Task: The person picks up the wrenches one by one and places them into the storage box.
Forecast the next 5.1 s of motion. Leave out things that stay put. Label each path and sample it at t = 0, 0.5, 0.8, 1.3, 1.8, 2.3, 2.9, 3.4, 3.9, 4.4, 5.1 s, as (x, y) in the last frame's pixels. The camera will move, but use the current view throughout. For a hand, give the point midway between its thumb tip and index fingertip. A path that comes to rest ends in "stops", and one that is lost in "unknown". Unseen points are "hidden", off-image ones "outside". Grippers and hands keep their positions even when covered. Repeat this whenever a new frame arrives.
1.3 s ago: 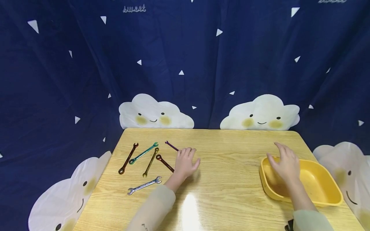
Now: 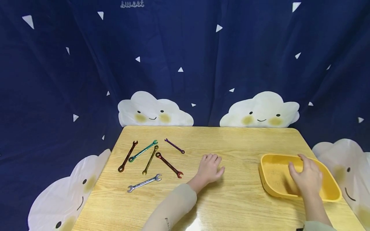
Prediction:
yellow plastic storage box: (299, 178) (299, 178) (299, 178) (299, 178) (299, 178) (299, 178) (299, 178) (299, 178) (298, 177) (294, 176) (289, 174)
left hand: (224, 163) (233, 165) (240, 168) (250, 174) (261, 177) (264, 174) (269, 175) (268, 176) (266, 175) (261, 173) (258, 172)
right hand: (296, 159) (307, 164) (313, 166) (323, 172) (329, 178) (336, 183) (337, 185) (338, 185) (337, 185) (331, 182) (326, 180)

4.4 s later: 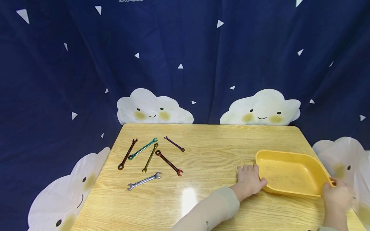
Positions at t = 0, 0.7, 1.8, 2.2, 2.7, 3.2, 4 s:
yellow plastic storage box: (294, 175) (289, 173) (281, 172) (278, 171) (273, 170) (268, 168) (261, 167)
left hand: (262, 172) (258, 170) (250, 168) (246, 167) (241, 166) (237, 166) (231, 165)
right hand: (331, 180) (326, 178) (315, 177) (311, 177) (306, 174) (300, 172) (293, 170)

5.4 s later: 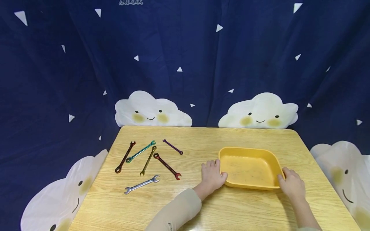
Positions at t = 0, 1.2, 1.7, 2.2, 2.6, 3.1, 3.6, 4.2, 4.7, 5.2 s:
yellow plastic storage box: (251, 169) (245, 168) (242, 167) (239, 167) (232, 166) (227, 165) (223, 163) (221, 162) stops
left hand: (222, 168) (217, 168) (214, 168) (211, 167) (205, 166) (199, 165) (196, 164) (194, 163) stops
right hand: (282, 172) (276, 170) (272, 169) (269, 169) (263, 168) (257, 166) (252, 164) (250, 164) (248, 162) (247, 161)

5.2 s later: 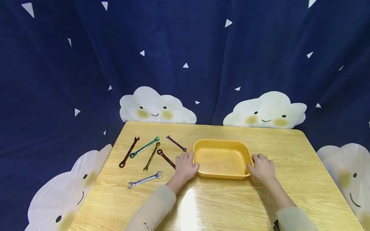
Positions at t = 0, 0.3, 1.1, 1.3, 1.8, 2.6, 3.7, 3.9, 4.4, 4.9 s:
left hand: (195, 160) (196, 159) (196, 159) (196, 159) (196, 159) (187, 165) (168, 171) (165, 173) (160, 176) (157, 177)

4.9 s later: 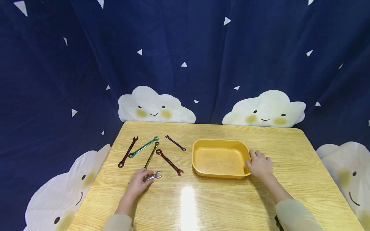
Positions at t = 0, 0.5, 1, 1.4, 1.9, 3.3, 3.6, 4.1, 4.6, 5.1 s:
silver open-end wrench: (144, 180) (144, 180) (144, 180) (144, 180) (144, 180) (143, 179) (144, 178) (146, 174) (150, 170) (156, 165)
left hand: (156, 177) (155, 178) (154, 177) (155, 177) (155, 177) (154, 172) (154, 171) (157, 168) (160, 164) (167, 160)

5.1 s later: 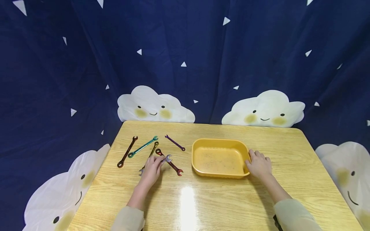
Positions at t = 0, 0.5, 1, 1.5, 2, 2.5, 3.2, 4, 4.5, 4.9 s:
silver open-end wrench: (156, 165) (164, 163) (173, 161) (180, 159) (188, 157) (195, 156) (205, 155) (217, 158) (217, 161) (216, 163)
left hand: (166, 160) (175, 159) (184, 157) (191, 155) (199, 154) (206, 153) (217, 154) (228, 158) (228, 161) (228, 164)

